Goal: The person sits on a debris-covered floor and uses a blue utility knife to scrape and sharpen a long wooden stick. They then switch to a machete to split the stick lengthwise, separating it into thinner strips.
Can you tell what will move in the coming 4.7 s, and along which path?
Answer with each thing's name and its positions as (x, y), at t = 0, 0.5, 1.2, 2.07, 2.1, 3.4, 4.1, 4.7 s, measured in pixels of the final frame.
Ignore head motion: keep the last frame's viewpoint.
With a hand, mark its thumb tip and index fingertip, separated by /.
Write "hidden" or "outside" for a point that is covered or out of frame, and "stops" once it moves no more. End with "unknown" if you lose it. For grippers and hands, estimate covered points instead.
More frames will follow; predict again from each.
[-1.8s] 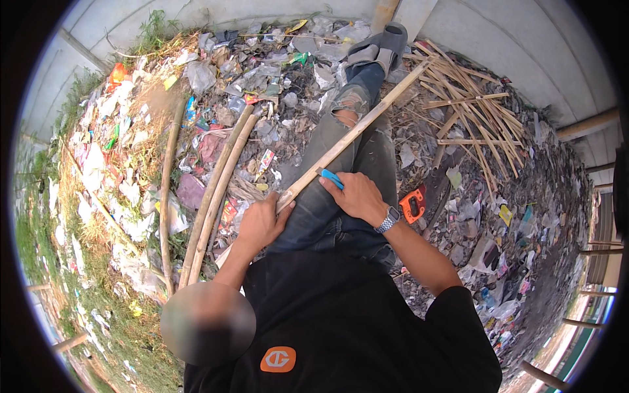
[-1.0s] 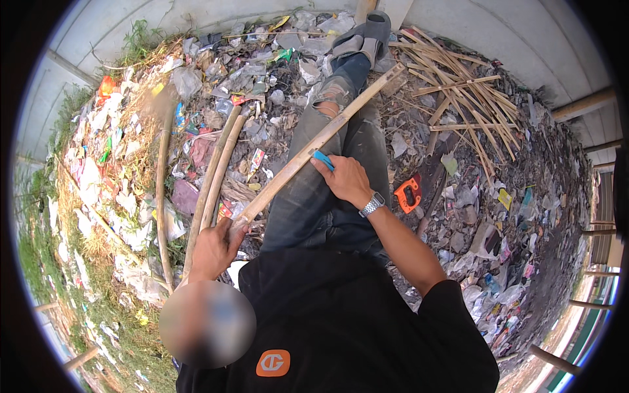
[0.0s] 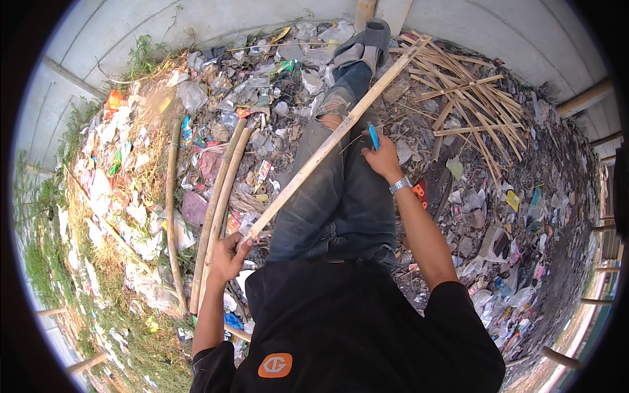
long bamboo stick: (326, 147) (325, 150) (331, 161) (321, 171) stops
blue utility knife: (374, 137) (446, 130) (330, 180) (302, 207) (301, 207) (337, 186) (362, 153) (318, 193)
left hand: (250, 240)/(240, 250) (255, 239)/(250, 249) (297, 198)/(286, 214) (282, 217)/(267, 221) (279, 219)/(264, 223) (257, 247)/(248, 249) (251, 246)/(240, 246) (260, 240)/(248, 239)
right hand: (364, 150)/(366, 134) (428, 120)/(436, 120) (322, 183)/(337, 192) (296, 211)/(315, 212) (294, 212)/(314, 212) (328, 190)/(348, 195) (355, 151)/(367, 166) (311, 196)/(331, 205)

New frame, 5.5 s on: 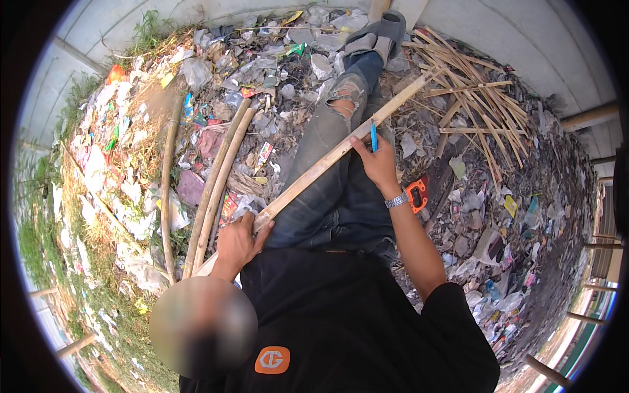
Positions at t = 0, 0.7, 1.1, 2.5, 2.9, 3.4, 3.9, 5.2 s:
long bamboo stick: (319, 168) (322, 165) (324, 162) (289, 179) (300, 159) (334, 127) (331, 135) (324, 132)
blue utility knife: (374, 138) (403, 118) (385, 135) (339, 156) (462, 114) (376, 110) (349, 149) (322, 182)
left hand: (271, 224)/(251, 227) (271, 224)/(252, 224) (288, 212)/(269, 213) (217, 267)/(202, 269) (222, 248)/(213, 249) (294, 189)/(283, 203) (303, 189)/(307, 185) (296, 188)/(294, 178)
right hand: (353, 138)/(362, 147) (387, 115)/(390, 122) (376, 132)/(380, 145) (329, 157)/(343, 171) (465, 112)/(452, 128) (349, 107)/(343, 102) (332, 154)/(340, 149) (311, 187)/(334, 188)

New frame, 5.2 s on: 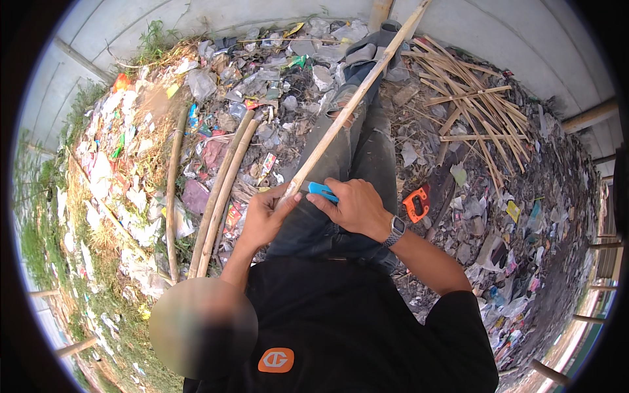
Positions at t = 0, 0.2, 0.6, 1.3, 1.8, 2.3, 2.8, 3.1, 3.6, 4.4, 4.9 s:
long bamboo stick: (324, 143) (328, 146) (325, 161) (328, 145) (334, 158) (331, 145) (341, 147) (343, 150) (335, 154) (308, 185) (321, 171)
blue utility knife: (322, 192) (327, 181) (389, 118) (429, 112) (419, 97) (491, 110) (356, 142) (355, 150) (316, 186) (398, 138) (314, 196)
thin bamboo sliver: hidden hidden (357, 142) (301, 131) (381, 52) hidden hidden hidden hidden hidden hidden
left hand: (298, 198)/(296, 188) (299, 202)/(298, 190) (278, 228)/(275, 215) (255, 221)/(261, 222) (246, 231)/(248, 232) (251, 224)/(259, 222) (295, 196)/(306, 205) (297, 192)/(308, 209) (298, 185)/(297, 205) (220, 267)/(221, 281) (273, 216)/(270, 230)
right hand: (312, 197)/(335, 197) (316, 185)/(338, 190) (377, 117)/(387, 136) (408, 113)/(423, 95) (398, 97)/(399, 99) (476, 102)/(482, 107) (335, 148)/(343, 140) (335, 156)/(345, 156) (308, 188)/(326, 200) (389, 131)/(395, 152) (308, 199)/(329, 210)

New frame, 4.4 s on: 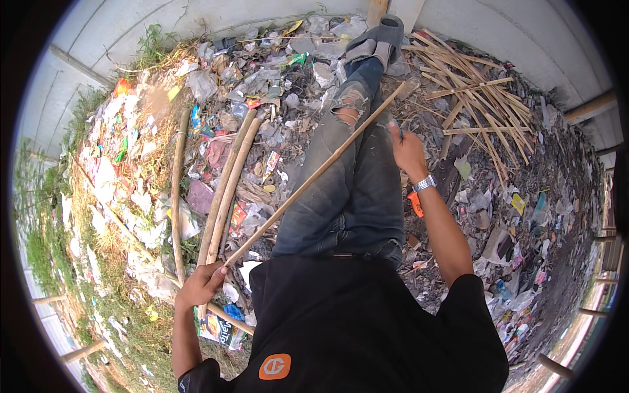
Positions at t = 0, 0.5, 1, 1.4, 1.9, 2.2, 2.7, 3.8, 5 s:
long bamboo stick: (310, 182) (322, 167) (315, 163) (316, 175) (315, 170) (312, 174) (312, 169) (303, 172) (313, 170)
blue utility knife: (398, 132) (315, 193) (320, 176) (394, 136) (361, 137) (409, 123) (363, 137) (364, 139) (415, 109)
left hand: (225, 267)/(227, 281) (276, 214)/(273, 229) (270, 215)/(266, 225) (259, 238)/(257, 252) (255, 235)/(251, 242) (243, 242)/(240, 248) (242, 235)/(237, 237) (219, 243)/(213, 241) (212, 240)/(205, 234)
right hand: (388, 125)/(396, 146) (310, 196)/(331, 206) (315, 177)/(335, 186) (387, 135)/(398, 154) (356, 136)/(368, 152) (405, 123)/(411, 142) (355, 135)/(369, 153) (357, 142)/(376, 150) (397, 116)/(397, 113)

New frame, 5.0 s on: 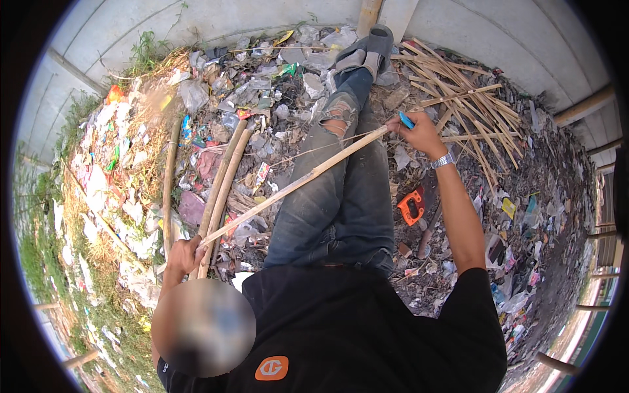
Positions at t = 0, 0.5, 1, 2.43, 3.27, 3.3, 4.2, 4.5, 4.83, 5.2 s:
long bamboo stick: (305, 180) (294, 177) (303, 170) (319, 160) (319, 165) (319, 164) (295, 190) (294, 200) (311, 179) (295, 139)
blue utility knife: (406, 120) (491, 103) (425, 123) (375, 125) (323, 176) (322, 176) (328, 168) (397, 123) (394, 124) (428, 111)
thin bamboo shaving: (334, 144) (435, 118) hidden hidden hidden hidden hidden hidden hidden hidden
left hand: (204, 249)/(198, 243) (196, 249)/(191, 240) (226, 241)/(219, 240) (290, 196)/(276, 204) (297, 200)/(296, 183) (296, 201)/(296, 183) (233, 273)/(238, 248) (213, 298)/(215, 277) (216, 271)/(217, 251) (172, 234)/(151, 225)
right hand: (389, 127)/(389, 124) (485, 87)/(479, 93) (408, 117)/(409, 125) (370, 123)/(371, 128) (316, 178)/(331, 184) (316, 179)/(331, 185) (322, 168)/(334, 179) (389, 121)/(394, 131) (382, 111)/(380, 124) (425, 89)/(420, 103)

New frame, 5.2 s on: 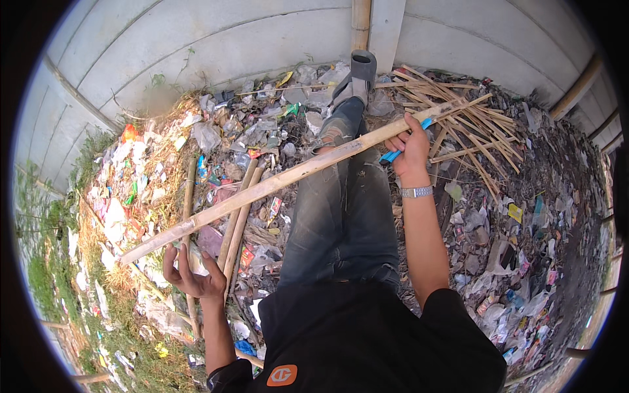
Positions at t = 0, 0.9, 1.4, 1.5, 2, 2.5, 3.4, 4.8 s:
long bamboo stick: (300, 172) (215, 199) (204, 114) (195, 104) (274, 51) (307, 33) (307, 29) (318, 27)
blue utility knife: (413, 134) (434, 215) hidden hidden hidden hidden hidden hidden
machete: (439, 206) (439, 206) (439, 206) hidden hidden hidden (393, 30) (342, 89)
left hand: (196, 255)/(178, 245) (137, 226)/(175, 229) (122, 119)/(157, 91) (133, 101)/(162, 79) (286, 50)/(289, 51) (312, 29)/(317, 33) outside/(303, 10) outside/(314, 3)
right hand: (407, 114)/(404, 127) (424, 217)/(424, 216) (401, 247)/(411, 242) (406, 245)/(415, 241) (419, 238)/(427, 239) (459, 238)/(462, 241) (398, 43)/(374, 60) (345, 123)/(349, 137)

